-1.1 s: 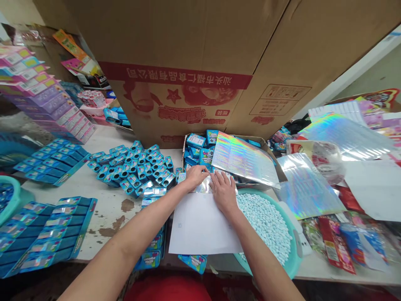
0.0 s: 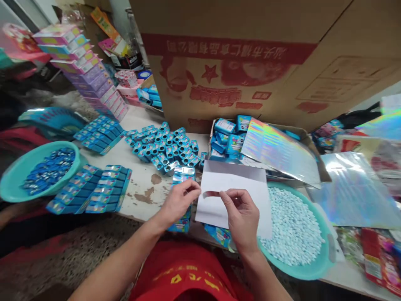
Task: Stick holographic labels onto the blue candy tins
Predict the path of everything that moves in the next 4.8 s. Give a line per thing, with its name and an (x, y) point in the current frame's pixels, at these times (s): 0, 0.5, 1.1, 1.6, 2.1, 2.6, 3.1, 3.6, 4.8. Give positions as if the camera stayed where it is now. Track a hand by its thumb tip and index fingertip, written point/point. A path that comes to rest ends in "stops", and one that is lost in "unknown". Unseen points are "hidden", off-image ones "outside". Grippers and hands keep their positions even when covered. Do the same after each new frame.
tray of blue candy tins: (182, 192) (182, 192) (182, 192) (182, 192) (182, 192) (182, 192) (182, 192) (182, 192) (150, 201)
holographic label: (211, 194) (183, 209) (167, 226) (169, 227) (172, 223) (167, 227) (170, 226) (173, 226) (147, 231)
left hand: (202, 191)/(202, 195) (181, 211)/(182, 213) (161, 225)/(159, 235) (155, 226)/(163, 216) (166, 222)/(169, 216) (161, 224)/(154, 235) (166, 219)/(160, 229) (166, 220)/(161, 222) (143, 186)/(161, 182)
right hand: (222, 192)/(226, 196) (189, 206)/(193, 211) (174, 223)/(176, 229) (177, 234)/(177, 237) (178, 223)/(182, 228) (174, 224)/(176, 231) (177, 222)/(182, 226) (177, 222)/(187, 227) (154, 224)/(173, 203)

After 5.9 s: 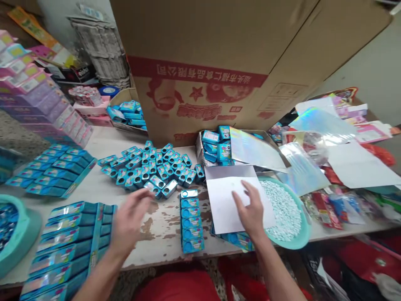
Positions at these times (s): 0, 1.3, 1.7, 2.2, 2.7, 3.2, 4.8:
white-backed holographic label sheet: (235, 199) (248, 220) (250, 225) (246, 223) (246, 205) (249, 200) (249, 200)
tray of blue candy tins: (191, 221) (191, 221) (191, 221) (191, 221) (191, 221) (191, 221) (183, 226)
holographic label: hidden hidden hidden hidden (266, 208) (209, 215) (186, 199)
left hand: (170, 193)/(169, 187) (201, 184)/(201, 178) (221, 191)/(216, 188) (220, 188)/(216, 186) (219, 175)/(215, 170) (209, 217)/(206, 212) (185, 195)/(184, 189)
right hand: (235, 194)/(240, 183) (270, 194)/(260, 190) (253, 180)/(248, 177) (239, 187)/(233, 183) (282, 205)/(283, 204) (217, 207)/(219, 210) unknown

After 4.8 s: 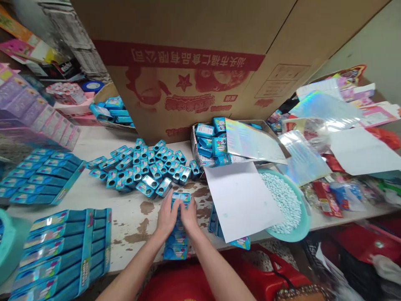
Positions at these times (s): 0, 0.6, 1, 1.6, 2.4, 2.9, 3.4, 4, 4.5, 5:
white-backed holographic label sheet: (241, 201) (237, 200) (235, 203) (235, 198) (239, 197) (239, 197) (239, 197) (239, 197) (231, 199) (236, 204)
holographic label: hidden hidden hidden (239, 187) (174, 210) (178, 205) stops
left hand: (178, 195)/(177, 188) (215, 168)/(216, 169) (214, 164)/(216, 165) (213, 161)/(213, 157) (169, 209)/(165, 218) (170, 205)/(169, 211) (168, 209)/(167, 210) (180, 182)/(181, 177) (222, 167)/(220, 163) (220, 163)/(221, 164)

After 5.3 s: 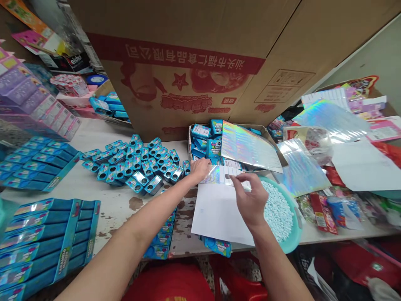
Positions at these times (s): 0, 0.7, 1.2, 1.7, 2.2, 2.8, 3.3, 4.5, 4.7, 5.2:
holographic label: (229, 176) (160, 215) (160, 221) (161, 216) (164, 216) hidden hidden hidden (163, 218) (163, 218)
left hand: (210, 165)/(211, 166) (155, 211)/(156, 208) (153, 219)/(154, 221) (153, 213)/(154, 215) (157, 215)/(158, 213) (217, 170)/(214, 166) (213, 169)/(217, 165) (153, 224)/(155, 223) (148, 229)/(152, 224) (153, 232)/(154, 233)
right hand: (232, 176)/(235, 178) (168, 213)/(170, 213) (166, 221)/(168, 222) (167, 216)/(168, 217) (171, 214)/(173, 218) (166, 244)/(162, 245) (218, 174)/(216, 167) (164, 223)/(166, 227) (164, 226)/(167, 229) (165, 227)/(169, 230)

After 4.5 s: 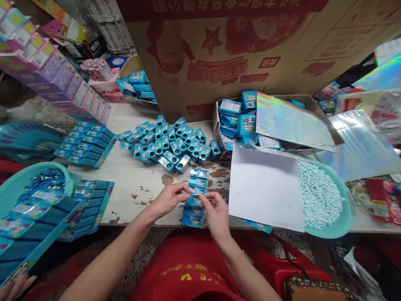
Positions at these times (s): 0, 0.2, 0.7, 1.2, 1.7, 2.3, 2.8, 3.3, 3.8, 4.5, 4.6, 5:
holographic label: (195, 195) (192, 198) (195, 200) (189, 205) (182, 211) (188, 206) (190, 201) (193, 201) stops
left hand: (191, 195)/(191, 195) (185, 199)/(187, 196) (190, 203)/(190, 203) (180, 203)/(181, 201) (167, 209)/(173, 207) (186, 204)/(184, 208) (186, 198)/(187, 200) (186, 194)/(186, 195) (182, 192)/(182, 189) (237, 148)/(241, 148) (238, 145)/(243, 143) (236, 145)/(240, 141)
right hand: (202, 194)/(203, 199) (201, 197)/(203, 201) (202, 199)/(205, 202) (197, 202)/(201, 205) (194, 209)/(198, 214) (193, 204)/(196, 208) (196, 198)/(197, 201) (197, 198)/(206, 199) (199, 202)/(206, 197) (267, 155)/(264, 150) (255, 145)/(253, 138) (244, 150)/(245, 150)

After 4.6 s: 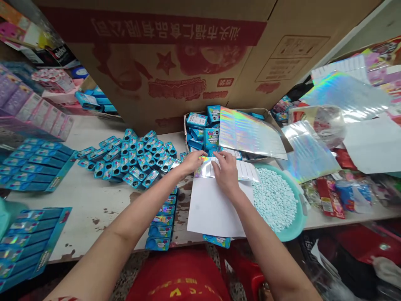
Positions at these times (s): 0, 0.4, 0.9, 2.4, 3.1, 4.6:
holographic label: hidden (204, 164) (210, 178) (156, 232) (150, 234) hidden
left hand: (202, 160)/(207, 157) (201, 160)/(204, 156) (196, 154)/(200, 149) (150, 231)/(152, 227) (201, 157)/(198, 156) (170, 212)/(171, 212)
right hand: (214, 161)/(212, 154) (207, 165)/(208, 165) (220, 173)/(224, 176) (162, 230)/(171, 231) (168, 240)/(167, 238) (175, 209)/(177, 212)

